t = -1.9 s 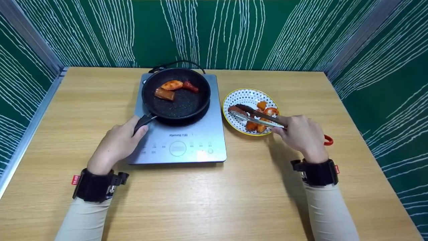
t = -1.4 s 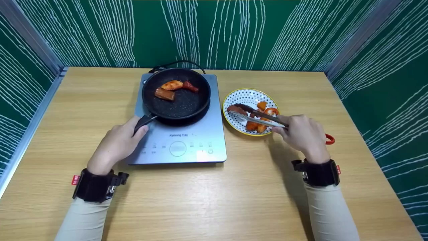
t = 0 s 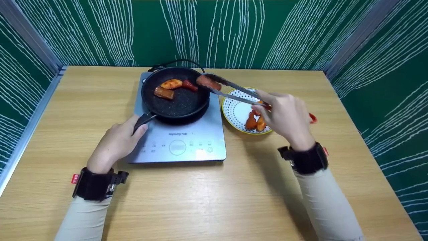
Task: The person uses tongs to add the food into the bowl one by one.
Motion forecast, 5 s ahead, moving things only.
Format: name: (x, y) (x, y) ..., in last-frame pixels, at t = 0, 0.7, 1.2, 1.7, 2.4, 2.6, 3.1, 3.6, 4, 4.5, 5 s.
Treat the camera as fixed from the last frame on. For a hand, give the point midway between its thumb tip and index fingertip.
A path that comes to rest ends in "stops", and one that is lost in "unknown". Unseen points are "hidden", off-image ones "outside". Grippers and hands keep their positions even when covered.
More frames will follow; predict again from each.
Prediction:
metal tongs with red handle: (246, 96) (218, 93) (216, 92) (221, 92) (238, 90) (260, 95) (292, 109) (300, 115) (300, 116) (292, 115) (275, 113)
brown pork rib piece: (209, 82) (186, 92) stops
small orange food chunk: (261, 105) (261, 105) (261, 105) (261, 105) (261, 105) (261, 105) (261, 105) (261, 105) (261, 105) (256, 104) (240, 104)
right hand: (262, 99) (231, 94) (228, 93) (235, 93) (252, 92) (273, 95) (300, 112) (308, 118) (307, 120) (299, 119) (284, 116)

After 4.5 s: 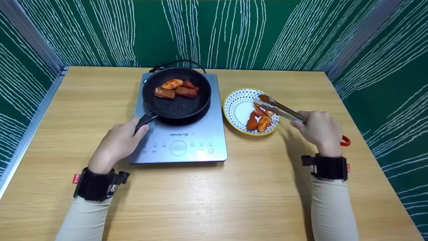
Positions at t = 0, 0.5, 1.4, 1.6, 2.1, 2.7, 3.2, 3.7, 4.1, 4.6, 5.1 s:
metal tongs with red handle: (293, 116) (276, 114) (273, 116) (274, 116) (274, 116) (271, 108) (225, 101) (195, 104) (195, 103) (198, 104) (193, 105)
small orange food chunk: (257, 105) (241, 105) (239, 103) (239, 102) (241, 100) (236, 91) (189, 92) (158, 101) stops
right hand: (300, 120) (285, 117) (282, 119) (281, 118) (283, 117) (281, 110) (241, 107) (206, 105) (208, 104) (211, 104) (206, 106)

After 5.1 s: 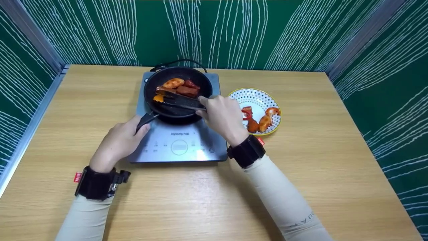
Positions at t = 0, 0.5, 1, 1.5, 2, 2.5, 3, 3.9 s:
metal tongs with red handle: (194, 104) (195, 101) (259, 104) (287, 122) (283, 121) (274, 116) stops
striped pork belly piece: (247, 110) (247, 110) (247, 110) (247, 110) (247, 110) (244, 103) stops
right hand: (208, 105) (211, 102) (270, 108) (295, 126) (290, 126) (282, 122) (285, 123) (285, 119)

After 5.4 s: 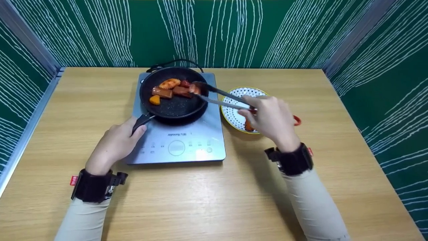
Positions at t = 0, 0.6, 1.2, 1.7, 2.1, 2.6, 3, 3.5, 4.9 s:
metal tongs with red handle: (235, 102) (200, 104) (199, 104) (199, 104) (225, 101) (285, 119) (293, 129) (291, 131) (280, 128)
striped pork belly piece: (195, 89) (166, 102) stops
orange-red chicken drumstick: (249, 125) (249, 125) (249, 125) (249, 125) (249, 125) (249, 125) (249, 125) (249, 122) (241, 115)
right hand: (247, 106) (215, 105) (215, 106) (213, 105) (241, 104) (291, 121) (300, 133) (297, 135) (290, 134)

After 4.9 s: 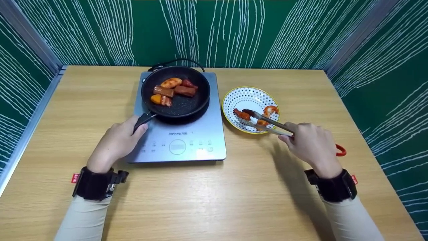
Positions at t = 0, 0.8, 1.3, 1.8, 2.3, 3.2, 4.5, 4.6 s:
metal tongs with red handle: (281, 129) (280, 128) (278, 118) (230, 103) (209, 104) (233, 99) (309, 123) (305, 121)
orange-red chicken drumstick: (242, 115) (241, 114) (235, 99) (187, 96) (164, 105) stops
orange grilled chicken wing: (263, 123) (263, 123) (263, 123) hidden hidden hidden (257, 119) (254, 117)
right hand: (291, 134) (289, 131) (286, 121) (246, 108) (220, 108) (244, 103) (317, 125) (314, 124)

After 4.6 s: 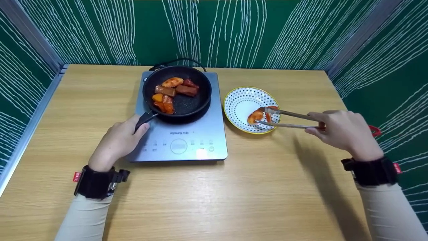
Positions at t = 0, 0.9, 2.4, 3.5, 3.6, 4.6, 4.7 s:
metal tongs with red handle: (306, 122) (296, 119) (298, 125) (228, 98) (227, 99) (222, 97) (223, 98)
orange grilled chicken wing: (255, 117) (251, 115) (255, 116) (182, 93) (181, 96) (184, 102) (184, 101)
right hand: (315, 125) (302, 122) (308, 127) (239, 103) (238, 104) (232, 99) (232, 98)

